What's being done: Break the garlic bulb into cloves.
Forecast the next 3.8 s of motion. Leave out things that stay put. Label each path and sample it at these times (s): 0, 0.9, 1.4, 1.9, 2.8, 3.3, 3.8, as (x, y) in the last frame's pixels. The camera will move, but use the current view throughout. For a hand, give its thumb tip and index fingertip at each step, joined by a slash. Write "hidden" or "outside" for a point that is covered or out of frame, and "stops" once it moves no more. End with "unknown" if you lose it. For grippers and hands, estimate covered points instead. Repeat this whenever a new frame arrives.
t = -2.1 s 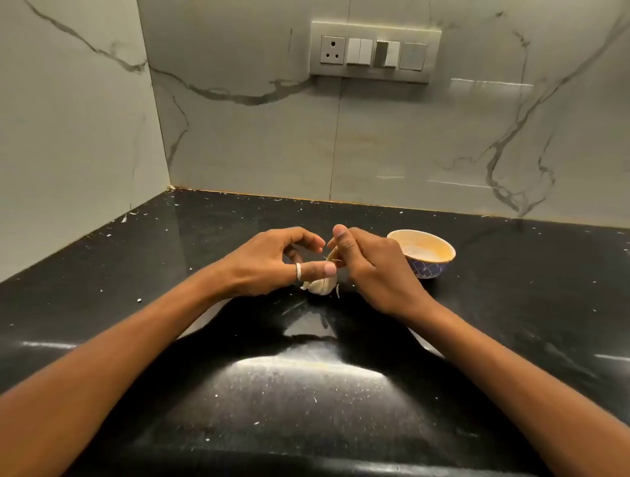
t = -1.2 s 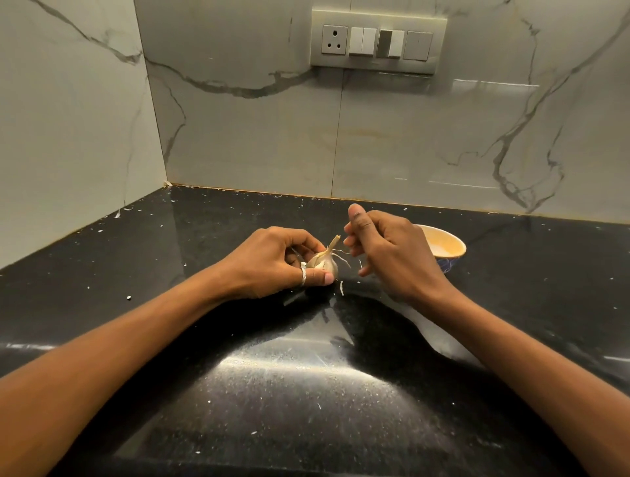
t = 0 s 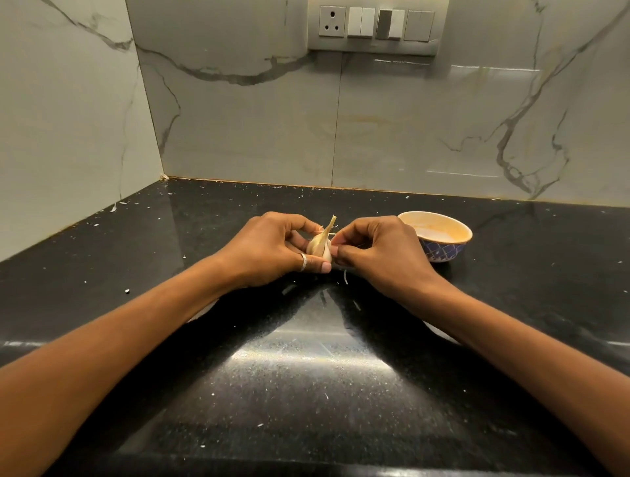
left hand: (330, 272)/(328, 240) (324, 268)/(329, 242) (324, 267)/(330, 242) (324, 268)/(335, 241) (318, 268)/(337, 241) (322, 265)/(329, 234) (325, 263)/(331, 229)

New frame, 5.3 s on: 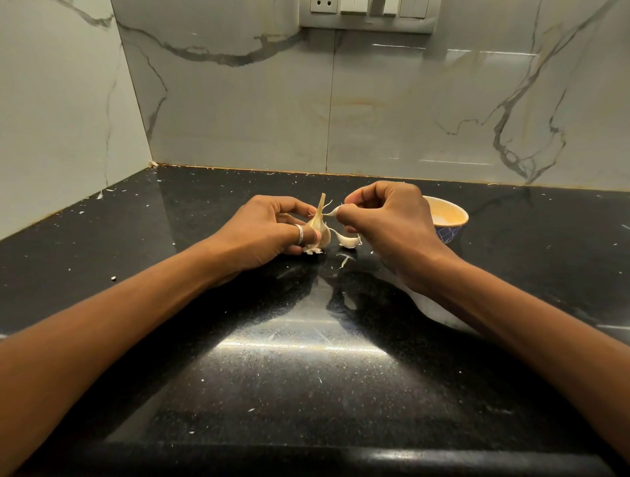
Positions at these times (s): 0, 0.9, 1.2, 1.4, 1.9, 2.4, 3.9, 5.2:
garlic bulb: (317, 233) (310, 222) (311, 217) (313, 219) (322, 217) (318, 218) (315, 226) (312, 213)
plump garlic clove: (341, 211) (335, 227) (337, 238) (338, 249) stops
left hand: (318, 238)/(322, 219) (311, 225)/(312, 208) (309, 221)/(310, 201) (311, 220)/(313, 201) (322, 225)/(323, 205) (324, 227)/(328, 211) (317, 232)/(314, 215) (314, 222)/(317, 205)
right hand: (335, 212)/(345, 208) (334, 223)/(342, 220) (332, 229)/(340, 225) (332, 219)/(340, 217) (329, 209)/(330, 211) (326, 210)/(328, 216) (282, 259)/(280, 249) (322, 209)/(318, 206)

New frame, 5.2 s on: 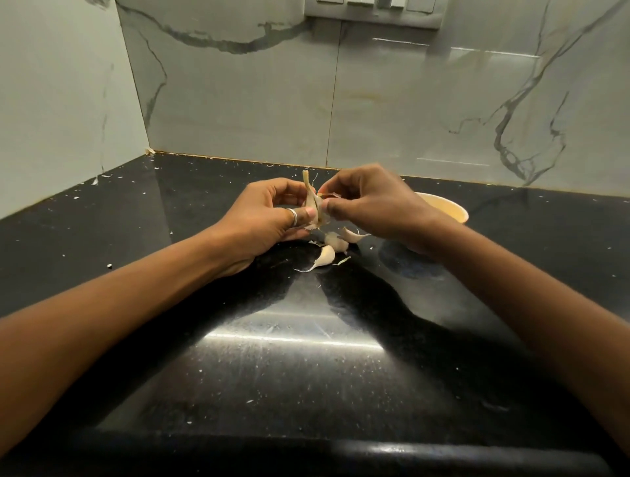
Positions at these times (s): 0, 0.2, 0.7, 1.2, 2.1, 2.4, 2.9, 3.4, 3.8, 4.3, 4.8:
garlic bulb: (313, 207) (319, 210) (324, 211) (316, 205) (301, 199) (313, 202) (324, 206) (327, 207) (330, 205) (319, 203) (315, 201)
slim garlic clove: hidden hidden hidden (332, 211) (321, 239) (313, 243) stops
thin yellowish garlic clove: hidden hidden hidden hidden hidden hidden hidden hidden hidden (330, 205) (327, 232)
left hand: (314, 215)/(318, 199) (320, 217)/(321, 201) (328, 228)/(323, 208) (321, 218)/(319, 198) (299, 209)/(304, 185) (309, 211)/(320, 189) (325, 215)/(335, 189) (326, 225)/(338, 194) (323, 225)/(336, 193) (323, 214)/(332, 189) (314, 208)/(325, 185)
right hand: (323, 203)/(318, 200) (322, 202)/(322, 206) (324, 209)/(327, 212) (338, 200)/(332, 203) (324, 220)/(319, 230) (335, 185)/(327, 188) (329, 200)/(324, 202) (327, 206)/(327, 208) (328, 204)/(332, 209) (341, 195)/(329, 190) (328, 204)/(324, 196)

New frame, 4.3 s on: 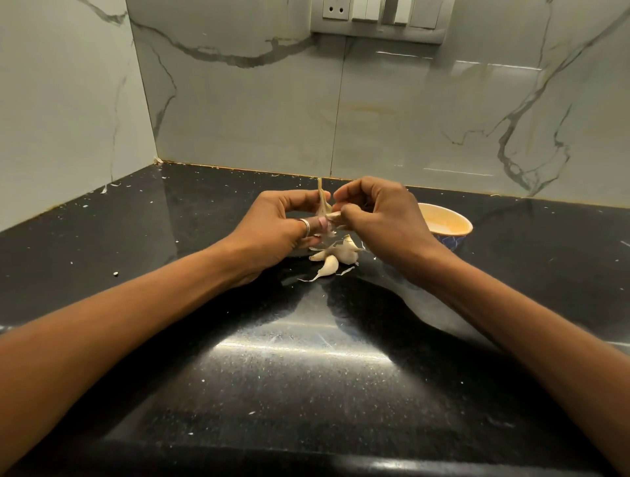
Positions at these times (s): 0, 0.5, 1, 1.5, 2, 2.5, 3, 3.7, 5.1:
garlic bulb: (323, 212) (319, 211) (326, 211) (325, 211) (314, 205) (308, 202) (322, 205) (331, 209) (334, 203)
thin yellowish garlic clove: (335, 215) (331, 240) stops
dry garlic stalk: hidden hidden hidden hidden (338, 194) (346, 197) (342, 239) stops
left hand: (327, 224)/(336, 199) (318, 218)/(329, 196) (327, 228)/(338, 202) (327, 227)/(334, 209) (315, 218)/(321, 199) (308, 211)/(313, 192) (323, 214)/(331, 192) (330, 222)/(342, 200) (334, 218)/(334, 207)
right hand: (345, 205)/(333, 200) (332, 214)/(328, 205) (335, 210)/(332, 208) (327, 210)/(333, 212) (337, 213)/(329, 216) (332, 211)/(329, 204) (327, 204)/(325, 200) (334, 210)/(336, 215) (330, 198)/(334, 204)

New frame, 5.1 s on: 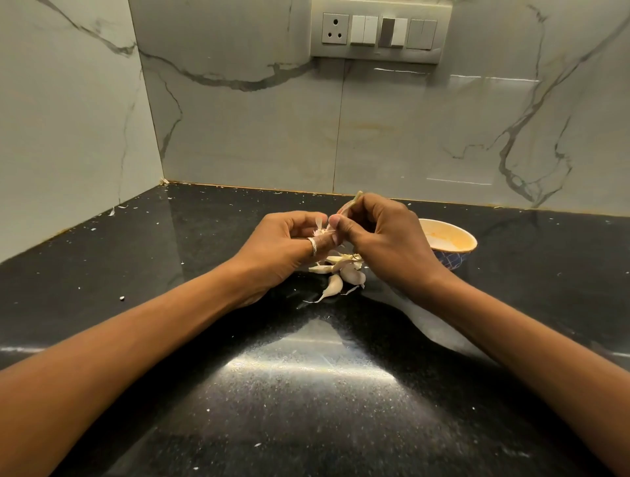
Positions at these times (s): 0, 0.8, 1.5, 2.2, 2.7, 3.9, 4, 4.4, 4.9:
garlic bulb: (337, 222) (339, 225) (344, 225) (344, 225) (333, 226) (335, 239) (335, 240) (340, 246) (331, 249)
left hand: (337, 238)/(337, 226) (337, 244)/(335, 262) (332, 236)/(333, 253) (315, 244)/(321, 241) (329, 222)/(333, 213) (332, 238)/(335, 223) (331, 239)/(335, 223) (332, 242)/(339, 229) (328, 244)/(327, 227)
right hand: (332, 217)/(337, 223) (331, 220)/(332, 235) (340, 212)/(338, 231) (335, 220)/(336, 228) (328, 228)/(323, 228) (341, 228)/(330, 236) (341, 228)/(334, 236) (330, 232)/(337, 241) (334, 244)/(331, 244)

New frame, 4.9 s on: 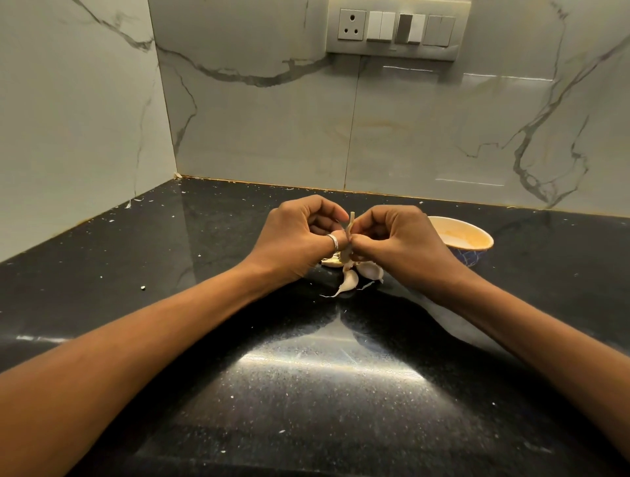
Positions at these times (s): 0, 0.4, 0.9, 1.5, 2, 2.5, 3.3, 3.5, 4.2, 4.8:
garlic bulb: (348, 244) (348, 248) (345, 247) (354, 233) (352, 230) (352, 232) (351, 233) (351, 233) (359, 240) (351, 236)
left hand: (344, 239)/(344, 222) (346, 238)/(341, 217) (334, 235)/(332, 218) (349, 229)/(349, 220) (352, 242)/(349, 228) (355, 250)/(347, 232) (353, 252)/(345, 235) (354, 252)/(346, 235) (355, 255)/(354, 243) (350, 240)/(345, 234)
right hand: (350, 240)/(347, 239) (351, 241)/(343, 239) (351, 246)/(346, 242) (358, 230)/(352, 222) (355, 232)/(349, 229) (359, 235)/(349, 235) (360, 236)/(348, 242) (361, 235)/(348, 240) (345, 229)/(352, 240) (350, 223)/(347, 233)

